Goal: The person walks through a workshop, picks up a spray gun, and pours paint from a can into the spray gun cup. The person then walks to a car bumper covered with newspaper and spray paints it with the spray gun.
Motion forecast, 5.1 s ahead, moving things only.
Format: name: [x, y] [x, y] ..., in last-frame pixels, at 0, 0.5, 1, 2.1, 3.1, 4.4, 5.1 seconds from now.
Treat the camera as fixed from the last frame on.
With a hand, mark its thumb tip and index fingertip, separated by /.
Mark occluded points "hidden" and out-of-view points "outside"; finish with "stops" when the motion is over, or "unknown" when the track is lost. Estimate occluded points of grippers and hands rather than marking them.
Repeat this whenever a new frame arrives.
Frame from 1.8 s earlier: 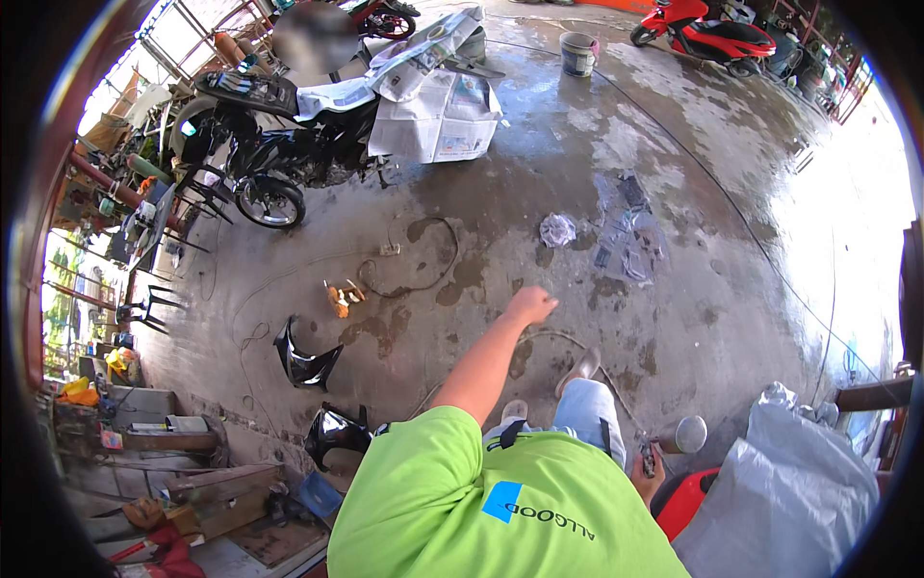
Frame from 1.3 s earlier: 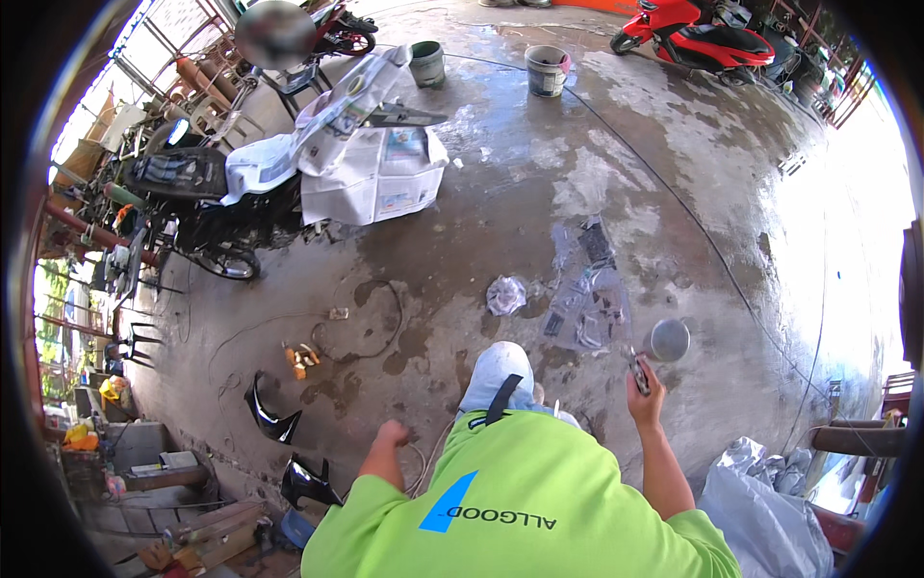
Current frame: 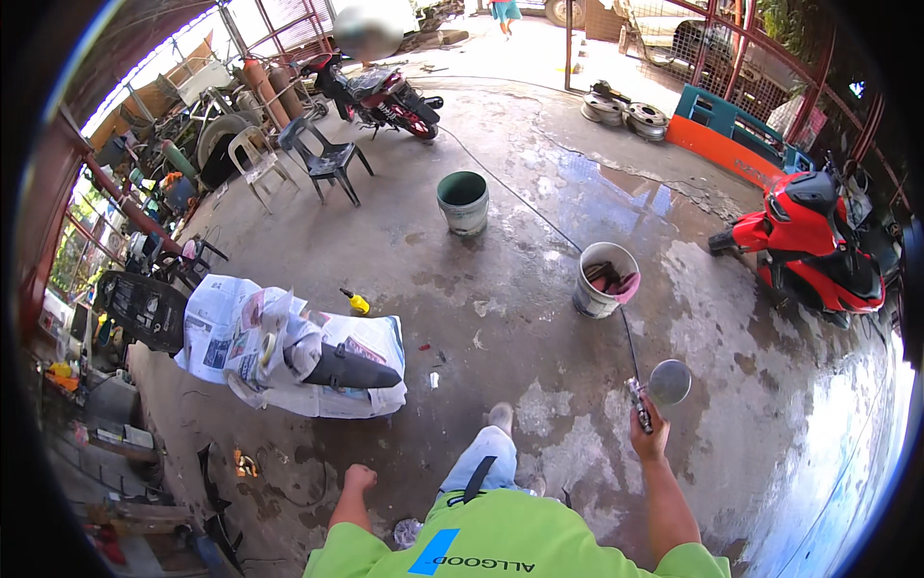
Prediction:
metal spray gun with paint cup: [648, 397] [626, 313] [594, 158] [532, 67] [454, 41] [390, 43] [389, 58]
blue air hose: [537, 212] [537, 212] [537, 212] [537, 212] [537, 212] [537, 212] [368, 105]
left hand: [377, 476]/[375, 479] [461, 321]/[457, 325] [471, 215]/[469, 221] [473, 101]/[472, 105] [423, 68]/[423, 70] [378, 68]/[379, 70] [384, 101]/[381, 102]
right hand: [633, 415]/[641, 395] [613, 328]/[621, 316] [588, 166]/[591, 159] [530, 71]/[531, 68] [454, 41]/[454, 41] [388, 44]/[388, 43] [386, 58]/[388, 59]

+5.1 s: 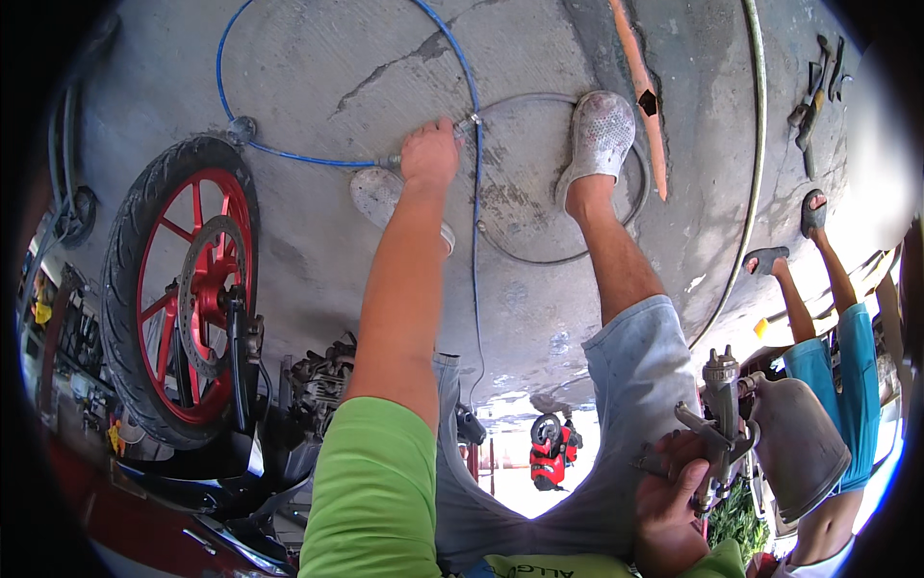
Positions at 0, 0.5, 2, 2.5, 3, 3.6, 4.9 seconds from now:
metal spray gun with paint cup: [744, 426] [724, 472] outside outside [569, 537] [560, 512] [478, 505]
blue air hose: [346, 163] [370, 80] outside [536, 576] [540, 536] [505, 515] [474, 486]
left hand: [462, 143]/[444, 129] [485, 149]/[468, 156] outside [574, 569]/[568, 564] [587, 526]/[589, 520] [565, 503]/[565, 501] [492, 487]/[486, 485]
right hand: [698, 467]/[676, 462] [654, 516]/[698, 461] outside outside [577, 536]/[570, 539] [567, 513]/[562, 511] [485, 506]/[480, 504]

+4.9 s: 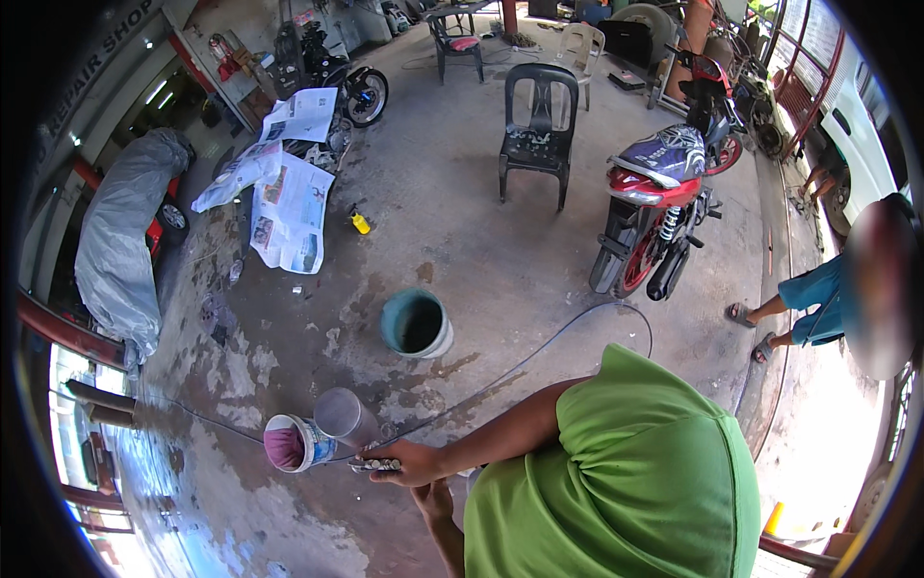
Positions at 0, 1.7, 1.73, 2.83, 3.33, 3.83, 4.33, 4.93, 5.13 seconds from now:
metal spray gun with paint cup: [360, 445] [210, 329] [209, 330] [224, 271] [257, 234] [266, 232] [271, 234] [276, 239] [277, 242]
blue air hose: [527, 361] [265, 322] [261, 322] [247, 250] [280, 241] [279, 241] [284, 246] stops
left hand: [438, 472]/[424, 458] [217, 334]/[220, 334] [215, 335]/[218, 335] [224, 283]/[228, 284] [259, 272]/[265, 272] [263, 264]/[268, 263] [269, 268]/[276, 268] stops
right hand: [373, 478]/[356, 458] [207, 348]/[209, 333] [205, 350]/[208, 336] [216, 284]/[222, 274] [247, 240]/[255, 237] [256, 236]/[265, 235] [261, 238]/[270, 237] [265, 242]/[275, 242] [267, 245]/[277, 244]

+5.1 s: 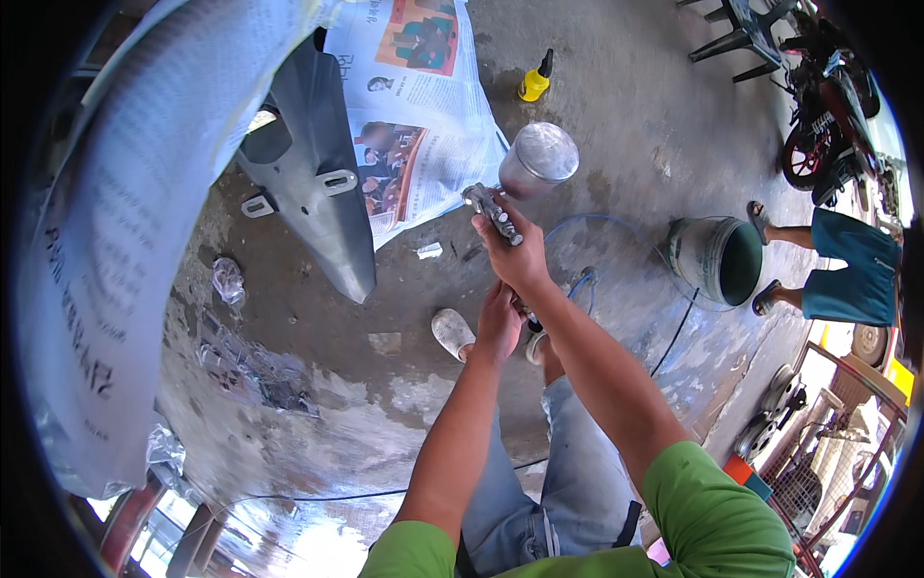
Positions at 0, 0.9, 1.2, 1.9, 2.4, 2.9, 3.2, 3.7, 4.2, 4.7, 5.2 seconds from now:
metal spray gun with paint cup: [510, 195] [565, 253] [584, 277] [515, 227] [492, 218] [475, 216] [475, 209] [503, 186] [523, 182] [527, 208] [523, 215]
blue air hose: [592, 218] [520, 296] [513, 329] [513, 340] [509, 329] [505, 332] [505, 336] [501, 331] stops
left hand: [510, 276]/[521, 268] [510, 247]/[515, 256] [542, 296]/[544, 294] [527, 283]/[527, 279] [509, 271]/[511, 261] [496, 268]/[505, 264] [493, 262]/[503, 259] [510, 249]/[518, 247] [524, 251]/[530, 250] [530, 266]/[525, 260] [522, 265]/[523, 261]
right hand: [476, 219]/[491, 198] [567, 291]/[555, 258] [604, 318]/[582, 283] [498, 255]/[504, 224] [471, 244]/[476, 214] [455, 245]/[458, 215] [453, 238]/[458, 206] [476, 210]/[487, 181] [494, 205]/[504, 181] [502, 225]/[512, 202] [495, 231]/[505, 203]

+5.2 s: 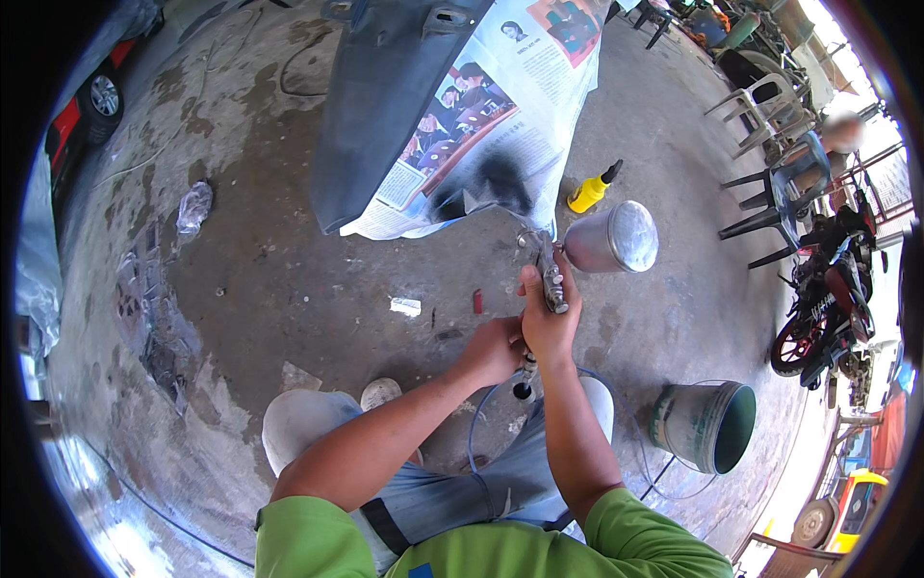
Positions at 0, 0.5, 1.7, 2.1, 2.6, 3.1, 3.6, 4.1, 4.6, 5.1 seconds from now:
metal spray gun with paint cup: [566, 264] [599, 165] [598, 248] [622, 298] [651, 253] [760, 204] [617, 339] [581, 279] [647, 134] [680, 34]
blue air hose: [476, 412] [496, 393] [563, 415] [594, 424] [596, 416] [605, 395] [483, 474] [553, 393] [593, 381] [620, 363]
left hand: [527, 342]/[528, 340] [556, 275]/[568, 274] [586, 360]/[590, 366] [570, 363]/[565, 353] [553, 387]/[540, 379] [540, 390]/[526, 382] [535, 396]/[524, 385] [529, 409]/[519, 391] [527, 405]/[516, 389] [524, 402]/[513, 386]
right hand: [527, 268]/[548, 248] [554, 172]/[565, 164] [562, 280]/[564, 242] [594, 366]/[589, 287] [616, 321]/[629, 260] [701, 229]/[709, 173] [567, 434]/[574, 319] [537, 351]/[545, 267] [607, 166]/[609, 136] [637, 37]/[652, 55]

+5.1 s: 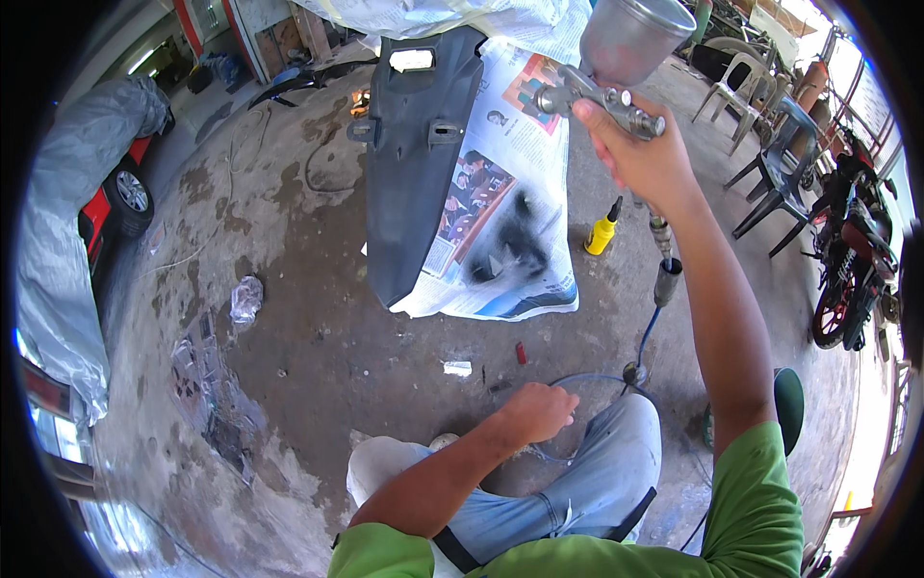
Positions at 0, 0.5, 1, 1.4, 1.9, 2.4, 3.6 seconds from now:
metal spray gun with paint cup: [606, 90] [583, 58] [571, 158] [520, 268] [564, 104] [596, 33] [566, 24]
blue air hose: [635, 361] [637, 357] [636, 363] [614, 363] [634, 372] [636, 365] [609, 360]
right hand: [572, 111]/[596, 111] [541, 82]/[582, 69] [541, 202]/[543, 172] [512, 329]/[504, 281] [530, 144]/[546, 135] [537, 52]/[588, 51] [513, 35]/[561, 41]

